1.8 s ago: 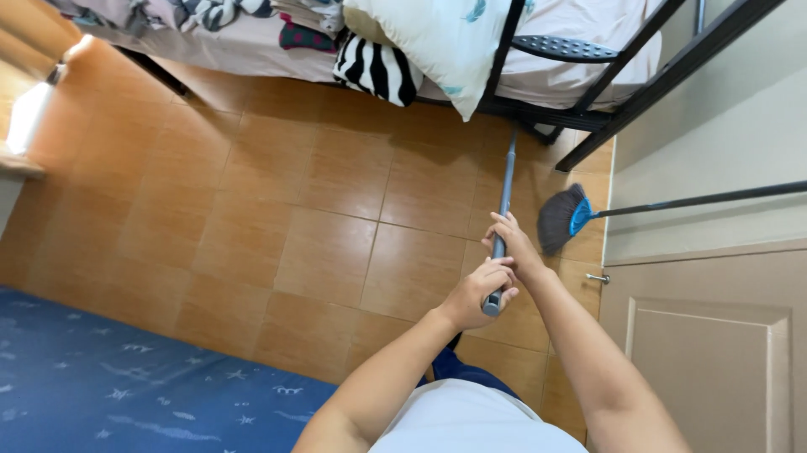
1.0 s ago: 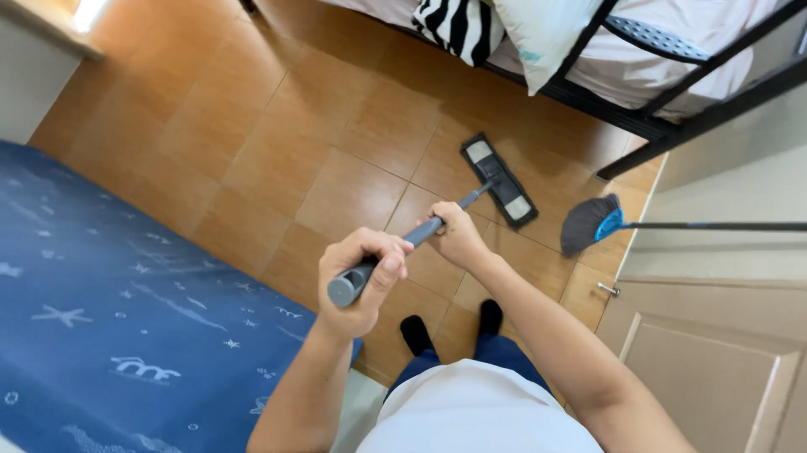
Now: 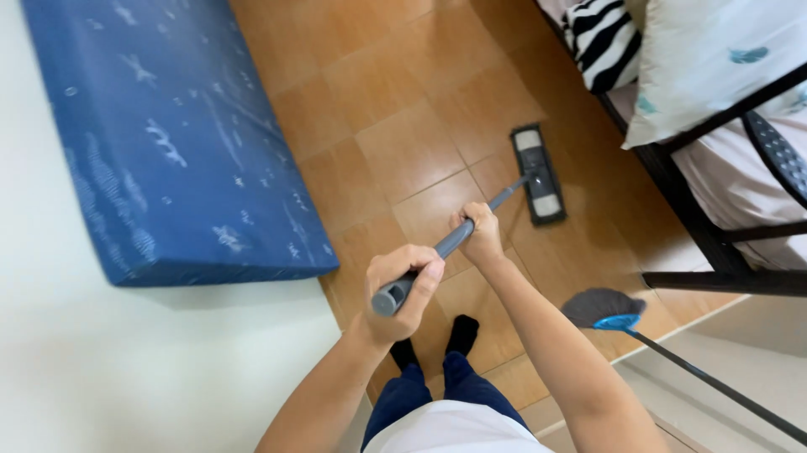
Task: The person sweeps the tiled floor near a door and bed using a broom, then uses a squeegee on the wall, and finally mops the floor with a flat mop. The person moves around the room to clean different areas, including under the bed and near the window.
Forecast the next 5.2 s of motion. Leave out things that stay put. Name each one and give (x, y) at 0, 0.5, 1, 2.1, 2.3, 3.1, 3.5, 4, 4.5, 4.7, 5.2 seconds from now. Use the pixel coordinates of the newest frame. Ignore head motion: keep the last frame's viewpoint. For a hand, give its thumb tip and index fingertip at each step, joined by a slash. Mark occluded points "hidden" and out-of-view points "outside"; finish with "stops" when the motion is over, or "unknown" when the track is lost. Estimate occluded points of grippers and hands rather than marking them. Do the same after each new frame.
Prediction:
gray flat mop: (492, 205) (388, 229) (376, 259) (292, 250) (309, 259) (494, 240) (546, 209) (588, 157) (709, 179) (741, 180) outside
left hand: (436, 264)/(439, 269) (352, 384)/(348, 387) (391, 447)/(382, 448) (268, 369)/(261, 366) (230, 392)/(227, 385) (468, 412)/(467, 395) (556, 333)/(560, 329) (577, 188)/(606, 182) outside outside outside
right hand: (454, 213)/(466, 225) (359, 268)/(376, 269) (367, 287)/(379, 269) (282, 279)/(288, 272) (281, 290)/(297, 288) (459, 257)/(470, 270) (513, 219)/(523, 233) (560, 159)/(563, 177) (668, 161)/(664, 149) (655, 161)/(662, 150) (731, 119)/(748, 111)

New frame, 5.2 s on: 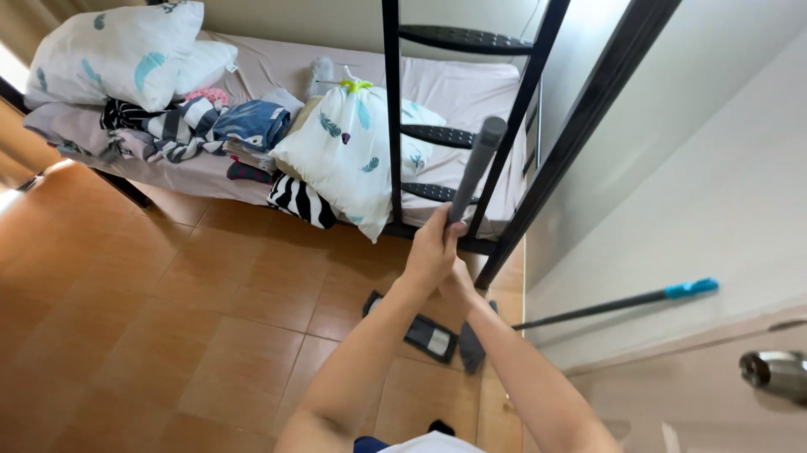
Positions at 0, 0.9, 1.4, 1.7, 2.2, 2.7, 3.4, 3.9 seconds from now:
gray flat mop: (462, 199) (399, 126) (416, 158) stops
blue and gray broom: (586, 311) (586, 311) (586, 311) (632, 324) (596, 300) (599, 264) (553, 270) (562, 306)
left hand: (462, 222)/(459, 206) (409, 83)/(401, 75) (499, 174)/(499, 159) (561, 249)/(561, 248) (604, 288)/(604, 289) (632, 255)/(640, 269) (582, 307)/(565, 296) (578, 372)/(559, 340)
right hand: (422, 265)/(426, 251) (424, 176)/(420, 162) (532, 249)/(535, 244) (634, 316)/(632, 325) (597, 302)/(595, 299) (605, 270)/(590, 264) (616, 306)/(607, 296) (568, 357)/(558, 333)

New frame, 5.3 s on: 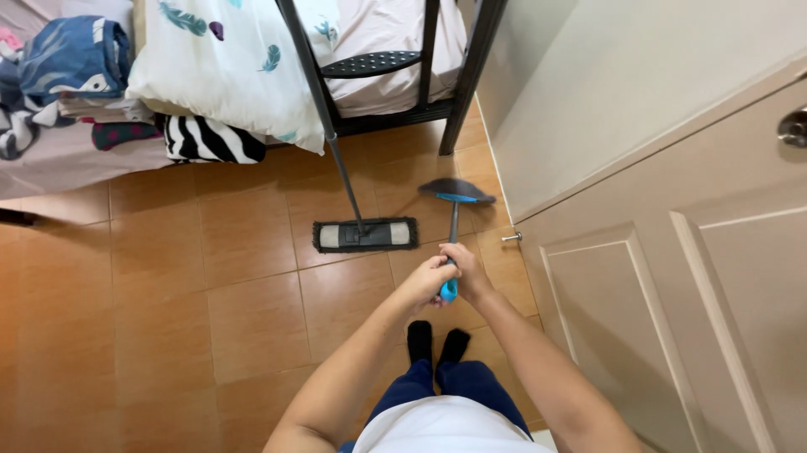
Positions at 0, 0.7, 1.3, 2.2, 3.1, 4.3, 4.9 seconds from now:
blue and gray broom: (454, 229) (515, 214) (568, 120) (601, 261) (631, 267) (587, 190) (564, 222)
left hand: (458, 272)/(457, 273) (540, 223)/(534, 211) (608, 156)/(606, 142) (666, 309)/(672, 298) (698, 311)/(697, 294) (629, 240)/(632, 230) (604, 311)/(606, 297)
right hand: (443, 262)/(438, 254) (527, 225)/(523, 206) (563, 159)/(572, 158) (604, 281)/(612, 276) (630, 269)/(644, 269) (588, 206)/(592, 210) (588, 251)/(585, 248)

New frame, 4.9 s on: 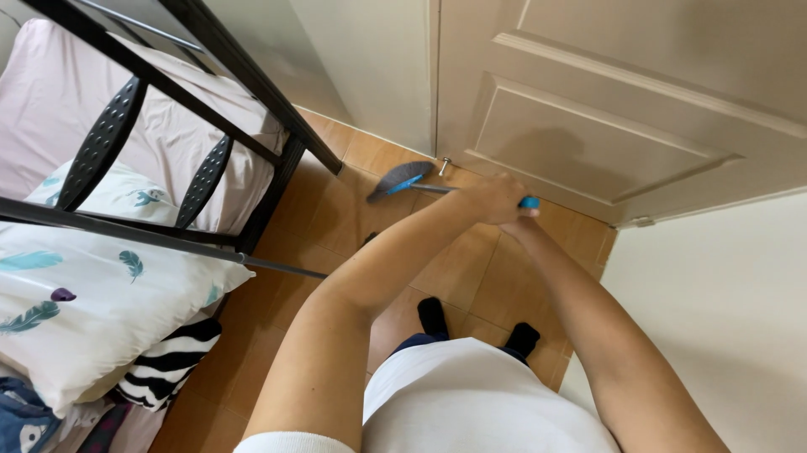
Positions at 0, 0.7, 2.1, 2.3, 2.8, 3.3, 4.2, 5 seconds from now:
gray flat mop: (195, 249) (195, 249) (195, 249) (195, 249) (195, 249) (195, 249) (78, 373) (65, 292)
blue and gray broom: (448, 190) (584, 224) outside outside outside outside hidden hidden
left hand: (537, 213)/(530, 201) (694, 206)/(661, 200) outside (771, 264)/(787, 250) (466, 220)/(465, 215) (319, 297)/(318, 293) (108, 343)/(96, 343) (87, 287)/(79, 290)
right hand: (490, 182)/(486, 181) (592, 215)/(615, 199) (758, 268)/(775, 251) (717, 262)/(712, 245) (472, 229)/(463, 227) (360, 294)/(352, 295) (182, 328)/(172, 324) (149, 307)/(145, 310)

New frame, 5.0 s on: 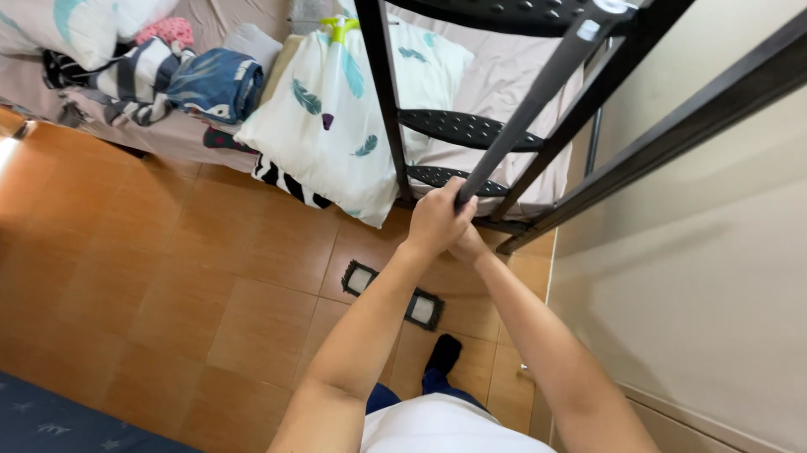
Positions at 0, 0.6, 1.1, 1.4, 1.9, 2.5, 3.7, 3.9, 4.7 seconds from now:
gray flat mop: (467, 191) (489, 213) (485, 264) (522, 303) (568, 353) (641, 383) (570, 350) (537, 339) (416, 336)
left hand: (472, 197)/(463, 187) (471, 235)/(462, 226) (452, 302)/(450, 293) (477, 341)/(485, 328) (550, 418)/(551, 395) outside (606, 443)/(601, 422) (549, 418)/(538, 412) (406, 383)/(402, 377)
right hand: (441, 217)/(433, 208) (444, 235)/(452, 227) (451, 275)/(458, 267) (489, 302)/(494, 298) (517, 354)/(523, 353) (602, 439)/(601, 426) (545, 389)/(547, 374) (508, 379)/(509, 372) (401, 353)/(405, 335)

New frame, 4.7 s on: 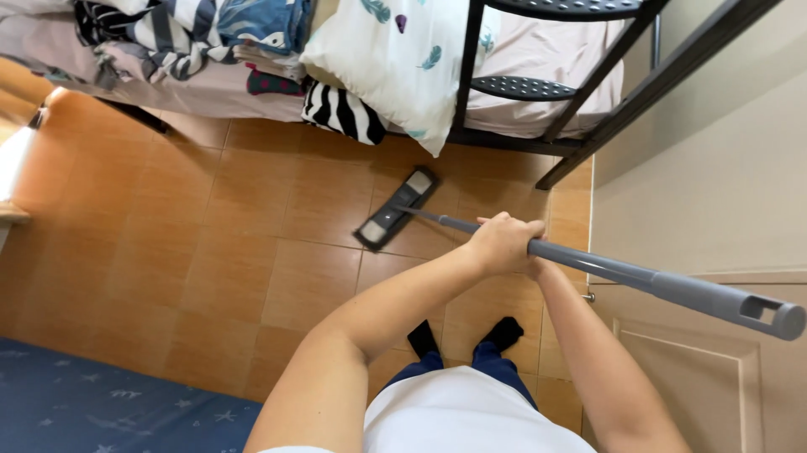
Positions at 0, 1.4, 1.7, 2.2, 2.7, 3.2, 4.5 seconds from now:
gray flat mop: (504, 237) (428, 334) (398, 346) (326, 332) (294, 319) (322, 319) (197, 281)
left hand: (539, 241)/(534, 237) (470, 329)/(453, 323) (449, 337)/(433, 330) (376, 326)/(372, 319) (350, 339)/(341, 331) (417, 333)/(406, 331) (272, 266)/(275, 277)
right hand: (502, 245)/(500, 231) (519, 364)/(517, 369) (494, 379)/(488, 379) (404, 358)/(403, 359) (359, 313)/(361, 325) (364, 289)/(371, 302) (259, 258)/(264, 278)

